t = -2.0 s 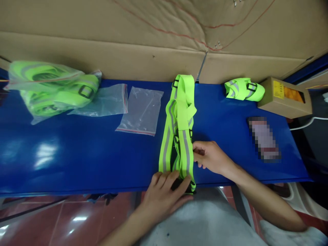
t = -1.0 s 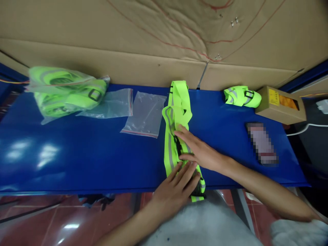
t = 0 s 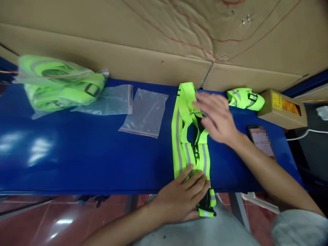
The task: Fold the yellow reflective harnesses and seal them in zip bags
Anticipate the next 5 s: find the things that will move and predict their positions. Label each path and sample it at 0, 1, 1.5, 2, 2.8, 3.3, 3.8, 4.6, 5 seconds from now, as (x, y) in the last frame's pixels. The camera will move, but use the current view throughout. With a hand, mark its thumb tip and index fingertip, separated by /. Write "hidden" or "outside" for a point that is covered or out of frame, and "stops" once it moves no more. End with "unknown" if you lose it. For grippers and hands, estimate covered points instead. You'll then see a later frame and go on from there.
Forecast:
yellow reflective harness: (191, 143) (185, 142) (183, 141) (183, 142) (182, 136) (182, 137) (185, 142) (191, 131) (189, 130)
left hand: (205, 217)/(210, 184) (198, 196)/(206, 190) (193, 196)/(205, 190) (192, 199)/(203, 194) (195, 192)/(197, 178) (213, 228)/(204, 180) (197, 171)/(206, 164) (190, 159)/(209, 152) (196, 147)/(206, 146)
right hand: (199, 118)/(189, 102) (191, 152)/(189, 136) (217, 170)/(207, 167) (205, 159)/(201, 149) (214, 166)/(209, 150) (209, 194)/(197, 184) (214, 193)/(201, 187) (207, 172)/(201, 168) (195, 193)/(194, 171)

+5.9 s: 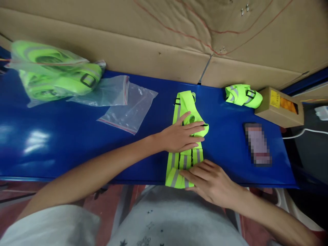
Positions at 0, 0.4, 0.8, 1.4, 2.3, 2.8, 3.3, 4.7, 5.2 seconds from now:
yellow reflective harness: (186, 140) (185, 132) (185, 133) (188, 138) (188, 140) (188, 144) (186, 144) (184, 144) (184, 144)
left hand: (197, 145)/(203, 140) (194, 143)/(201, 139) (197, 140)/(202, 135) (198, 144)/(205, 141) (197, 143)/(203, 142) (194, 145)/(200, 132) (196, 128)/(202, 129) (200, 144)/(198, 135) (195, 140)/(193, 135)
right hand: (188, 187)/(181, 173) (183, 163)/(180, 152) (180, 184)/(179, 156) (184, 166)/(184, 159) (185, 163)/(181, 154) (178, 179)/(178, 156) (175, 178)/(174, 162) (173, 176)/(172, 159) (173, 176)/(171, 159)

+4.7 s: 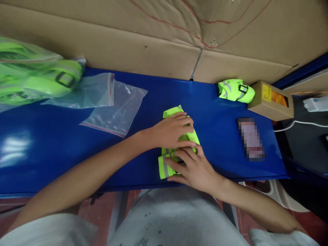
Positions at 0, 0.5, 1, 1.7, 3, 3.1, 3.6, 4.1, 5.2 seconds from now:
yellow reflective harness: (178, 143) (178, 144) (176, 143) (177, 137) (182, 137) (182, 135) (189, 135) (183, 134) (187, 142)
left hand: (195, 143)/(192, 134) (189, 139)/(187, 134) (191, 136)/(190, 129) (187, 129)/(189, 131) (179, 155)/(182, 145) (176, 150)/(182, 142) (184, 136)/(181, 135) (183, 131)/(183, 123) (184, 148)/(194, 135)
right hand: (168, 179)/(166, 160) (168, 178)/(165, 161) (167, 177)/(165, 160) (170, 146)/(176, 145) (177, 110)/(175, 116) (189, 110)/(185, 117) (189, 138)/(185, 129) (185, 129)/(184, 121) (180, 148)/(175, 134)

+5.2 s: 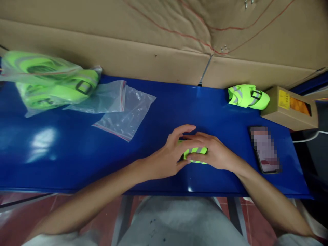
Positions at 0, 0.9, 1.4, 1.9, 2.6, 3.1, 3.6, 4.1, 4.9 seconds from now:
yellow reflective harness: (194, 152) (193, 148) (208, 131) (212, 128) (214, 126) (195, 145) (198, 142) (197, 137) (200, 136)
clear zip bag: (126, 113) (126, 113) (126, 113) (149, 115) (164, 120) (159, 114) (158, 117) (169, 111) (181, 107)
left hand: (190, 158)/(201, 146) (193, 158)/(192, 125) (153, 105)/(146, 93) (162, 125)/(168, 111) (138, 142)/(154, 126) (175, 133)/(174, 135) (185, 143)/(188, 140) (187, 146)/(199, 136) (192, 126)/(198, 122)
right hand: (186, 157)/(181, 142) (189, 155)/(187, 140) (209, 127)/(206, 124) (214, 121)/(210, 123) (217, 119)/(212, 119) (195, 142)/(192, 137) (192, 140)/(193, 136) (196, 134)/(203, 134) (202, 134)/(203, 128)

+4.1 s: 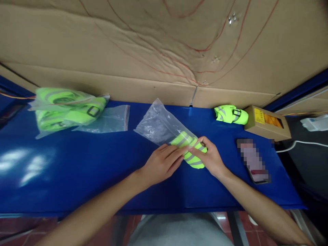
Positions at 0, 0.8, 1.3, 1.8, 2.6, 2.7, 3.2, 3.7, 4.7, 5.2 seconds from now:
yellow reflective harness: (190, 150) (192, 149) (187, 144) (184, 148) (183, 146) (181, 144) (182, 141) (193, 138) (187, 171) (187, 180)
clear zip bag: (165, 128) (176, 125) (173, 130) (178, 134) (180, 137) (178, 135) (184, 142) (199, 142) (187, 168) (187, 177)
left hand: (181, 158)/(190, 148) (184, 140)/(190, 137) (192, 149)/(193, 139) (196, 162)/(197, 149) (184, 144)/(194, 149) (181, 141)/(191, 144) (190, 153)/(197, 161) (198, 178)/(196, 169) (181, 145)/(180, 148) (188, 153)/(183, 157)
right hand: (189, 147)/(195, 147) (194, 147)/(194, 142) (191, 152)/(194, 133) (188, 157)/(194, 148) (199, 145)/(198, 147) (198, 149)/(196, 149) (192, 156)/(202, 155) (205, 140)/(209, 146) (206, 149)/(206, 149) (199, 154)/(200, 157)

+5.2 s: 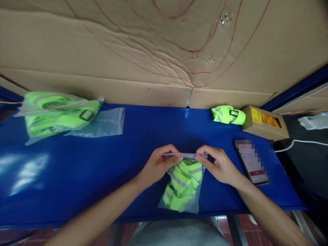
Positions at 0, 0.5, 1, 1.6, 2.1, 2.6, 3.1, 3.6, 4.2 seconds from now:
yellow reflective harness: (183, 185) (183, 187) (184, 192) (185, 189) (187, 187) (193, 167) (181, 147) (175, 147) (162, 149)
clear zip bag: (183, 182) (183, 185) (183, 189) (184, 186) (186, 184) (193, 167) (184, 152) (177, 150) (162, 150)
left hand: (184, 157)/(179, 161) (185, 156)/(182, 159) (187, 161)/(186, 163) (182, 156)/(181, 161) (185, 157)/(187, 156) (194, 191)/(197, 156) (167, 148)/(181, 137) (179, 158)/(176, 130) (161, 140)/(155, 117)
right hand: (196, 157)/(197, 161) (196, 157)/(196, 159) (194, 160)/(193, 163) (194, 157)/(194, 159) (193, 157)/(193, 158) (207, 154)/(208, 155) (194, 173)/(185, 177) (186, 183)/(177, 175) (184, 173)/(179, 153)

